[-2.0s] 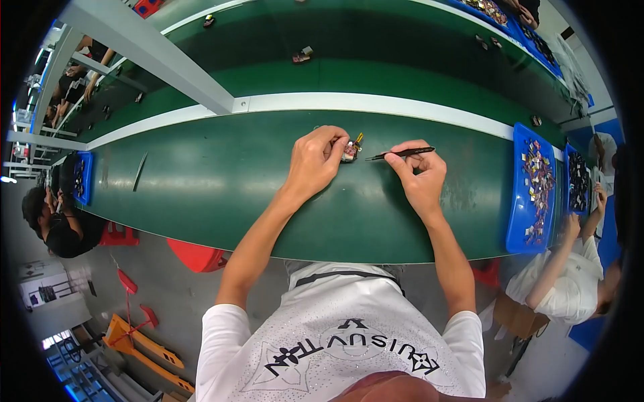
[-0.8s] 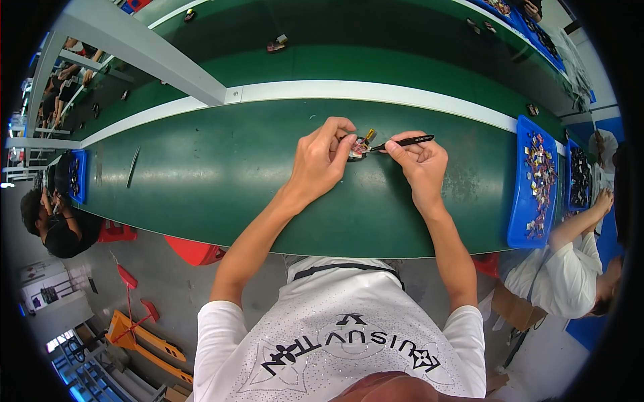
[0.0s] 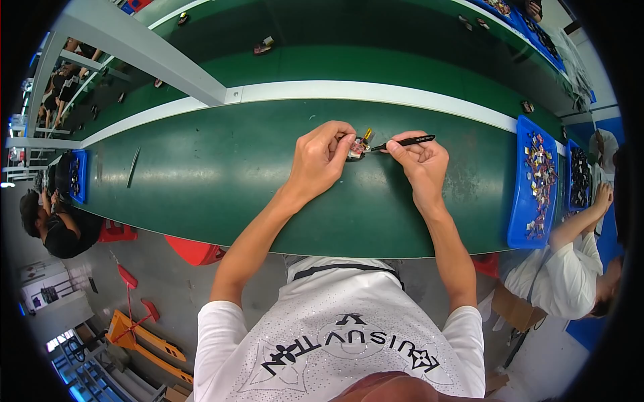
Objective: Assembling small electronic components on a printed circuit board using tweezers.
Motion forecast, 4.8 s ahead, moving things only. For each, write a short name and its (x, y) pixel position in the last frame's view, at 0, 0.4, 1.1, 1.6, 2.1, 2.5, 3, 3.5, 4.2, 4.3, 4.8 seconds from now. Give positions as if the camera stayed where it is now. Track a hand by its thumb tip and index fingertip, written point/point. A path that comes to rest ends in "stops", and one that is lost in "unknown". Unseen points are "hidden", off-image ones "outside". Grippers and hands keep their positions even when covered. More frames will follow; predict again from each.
black tweezers: (404, 143) (404, 143) (407, 142) (410, 143) (414, 147) (410, 150) (407, 153) (404, 157) (404, 156) (403, 157) (399, 159)
small black housing with circuit board and battery: (357, 148) (358, 148) (363, 143) (367, 144) (367, 144) (367, 148) (368, 153) (365, 162) (365, 164) (365, 165) (362, 170)
left hand: (349, 136)/(351, 133) (349, 136)/(350, 134) (354, 140)/(361, 130) (358, 143)/(366, 129) (356, 140)/(365, 128) (355, 140)/(366, 131) (357, 143)/(367, 138) (360, 151)/(372, 149) (360, 150)/(372, 151) (360, 151)/(372, 151) (362, 156)/(370, 155)
right hand: (391, 145)/(394, 139) (392, 144)/(395, 138) (395, 145)/(398, 139) (398, 145)/(400, 139) (394, 148)/(400, 142) (388, 152)/(394, 147) (387, 155)/(392, 150) (384, 162)/(388, 163) (384, 161)/(388, 158) (383, 162)/(387, 159) (379, 166)/(384, 161)

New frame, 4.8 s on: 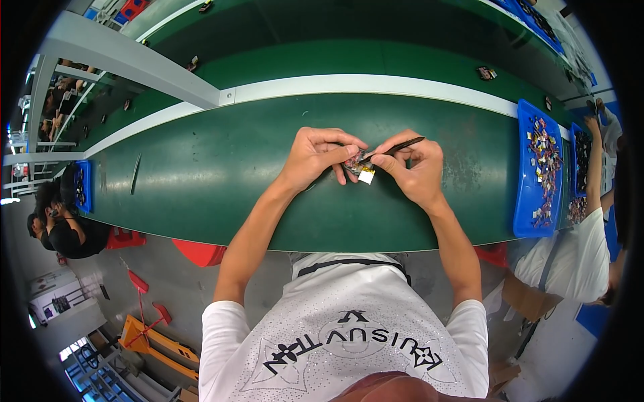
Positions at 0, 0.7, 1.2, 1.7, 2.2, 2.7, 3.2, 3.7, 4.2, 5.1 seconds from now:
black tweezers: (394, 149) (398, 153) (389, 154) (390, 155) (394, 166) (397, 156) (396, 157) (398, 166) (399, 163) (389, 172)
small black housing with circuit board and battery: (357, 162) (353, 143) (358, 142) (359, 142) (361, 150) (360, 144) (362, 148) stops
left hand: (356, 148)/(364, 147) (343, 131)/(350, 129) (346, 131)/(353, 127) (347, 132)/(354, 127) (349, 136)/(356, 134) (348, 134)/(357, 130) (351, 138)/(358, 133) (354, 139)/(361, 137) (352, 134)/(360, 132) (359, 149)/(358, 137)
right hand: (374, 157)/(379, 152) (379, 156)/(386, 150) (371, 156)/(380, 149) (371, 155)/(380, 150) (372, 162)/(376, 163) (375, 156)/(383, 150) (375, 158)/(382, 154) (377, 164)/(380, 163) (376, 161)/(382, 158) (375, 164)/(375, 167)

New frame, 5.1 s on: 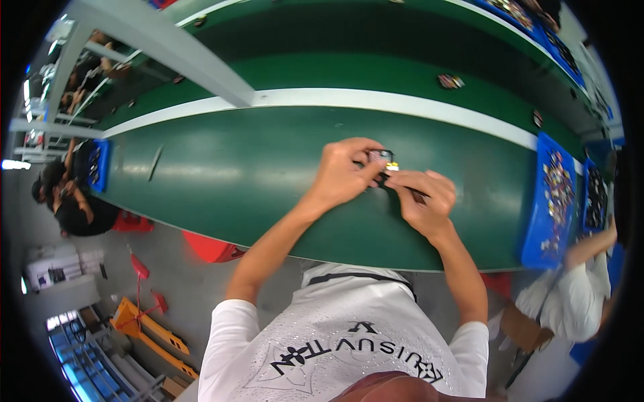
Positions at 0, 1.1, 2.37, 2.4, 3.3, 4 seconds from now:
black tweezers: (408, 188) (413, 188) (415, 172) (415, 173) (432, 158) (435, 156)
small black housing with circuit board and battery: (382, 166) (340, 169) (274, 66) stops
small black housing with circuit board and battery: (450, 81) (450, 81) (422, 74) (421, 75) (413, 163) (420, 166)
left hand: (382, 163)/(382, 151) (385, 162)/(387, 158) (407, 69)/(392, 69) (405, 69)/(390, 70) (389, 149)/(388, 143) (395, 156)/(395, 147)
right hand: (396, 179)/(395, 182) (399, 180)/(400, 182) (403, 168)/(410, 168) (403, 168)/(410, 168) (416, 157)/(423, 153) (417, 157)/(423, 154)

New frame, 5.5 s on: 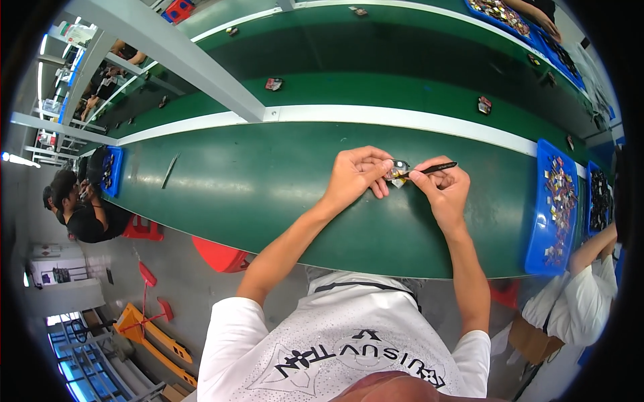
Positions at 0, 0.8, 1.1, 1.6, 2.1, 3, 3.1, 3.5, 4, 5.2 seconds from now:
black tweezers: (428, 170) (426, 176) (426, 178) (425, 174) (421, 181) (415, 196) (414, 193) (425, 172) (418, 176) (429, 167)
small black housing with circuit board and battery: (397, 172) (403, 165) (401, 163) (399, 165) (397, 167) (398, 168) (399, 169) (384, 110) (326, 80) (326, 80)
small black housing with circuit board and battery: (484, 105) (484, 105) (484, 105) (484, 105) (484, 105) (484, 105) (484, 105) (484, 105) (484, 105) (374, 158)
left hand: (389, 164)/(391, 162) (386, 158)/(388, 156) (385, 157)/(387, 154) (384, 159)/(386, 156) (385, 160)/(386, 158) (390, 164)/(388, 158) (390, 163)/(388, 158) (366, 100)/(364, 101) (416, 71)/(414, 68) (378, 145)/(372, 143)

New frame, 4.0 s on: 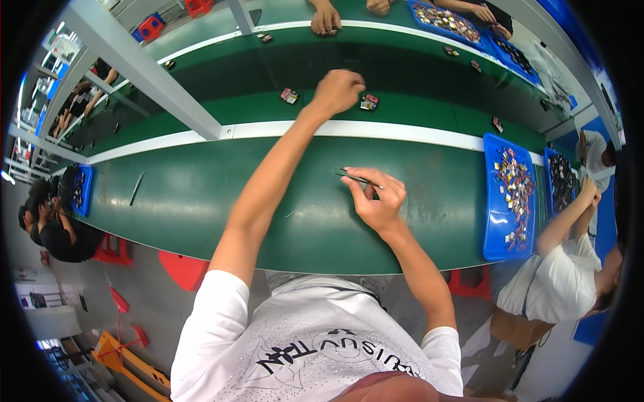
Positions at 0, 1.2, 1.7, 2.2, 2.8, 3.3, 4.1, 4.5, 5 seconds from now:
black tweezers: (360, 180) (371, 171) (370, 170) (369, 175) stops
small black housing with circuit board and battery: (369, 102) (312, 161) (314, 162) (323, 164) (331, 166) (331, 166) (335, 167) stops
left hand: (360, 86)/(360, 84) (324, 156)/(319, 155) (319, 159)/(320, 158) (327, 166)/(325, 166) (331, 167)/(331, 165) (331, 166)/(331, 168) (336, 167)/(335, 169) (335, 166)/(336, 171) (336, 165)/(341, 169)
right hand: (347, 177)/(353, 174) (357, 173)/(363, 166) (355, 175)/(360, 167) (355, 176)/(360, 171) (356, 176)/(360, 171) (353, 177)/(360, 172) (358, 174)/(361, 170) (358, 175)/(361, 171) (356, 178)/(360, 175)

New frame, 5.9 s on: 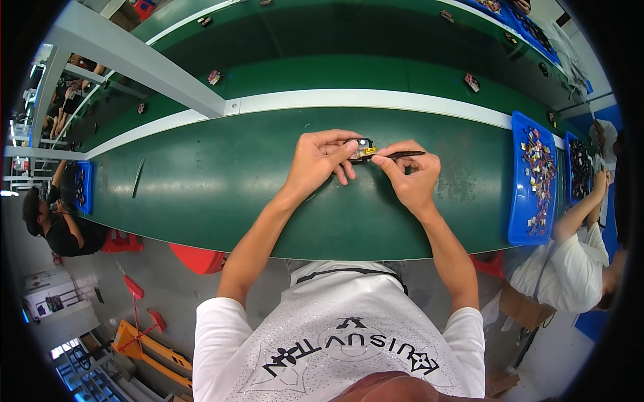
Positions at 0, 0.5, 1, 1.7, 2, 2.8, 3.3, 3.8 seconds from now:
small black housing with circuit board and battery: (362, 150) (363, 148) (368, 149) (368, 115) (320, 52) (277, 62) stops
small black housing with circuit board and battery: (471, 82) (471, 82) (471, 82) (471, 82) (471, 82) (459, 79) (356, 183) (347, 150)
left hand: (355, 143)/(360, 138) (354, 142)/(358, 137) (358, 144)/(360, 140) (340, 106)/(341, 106) (291, 48)/(282, 45) (426, 70)/(422, 72) (381, 116)/(379, 115) (346, 137)/(344, 139)

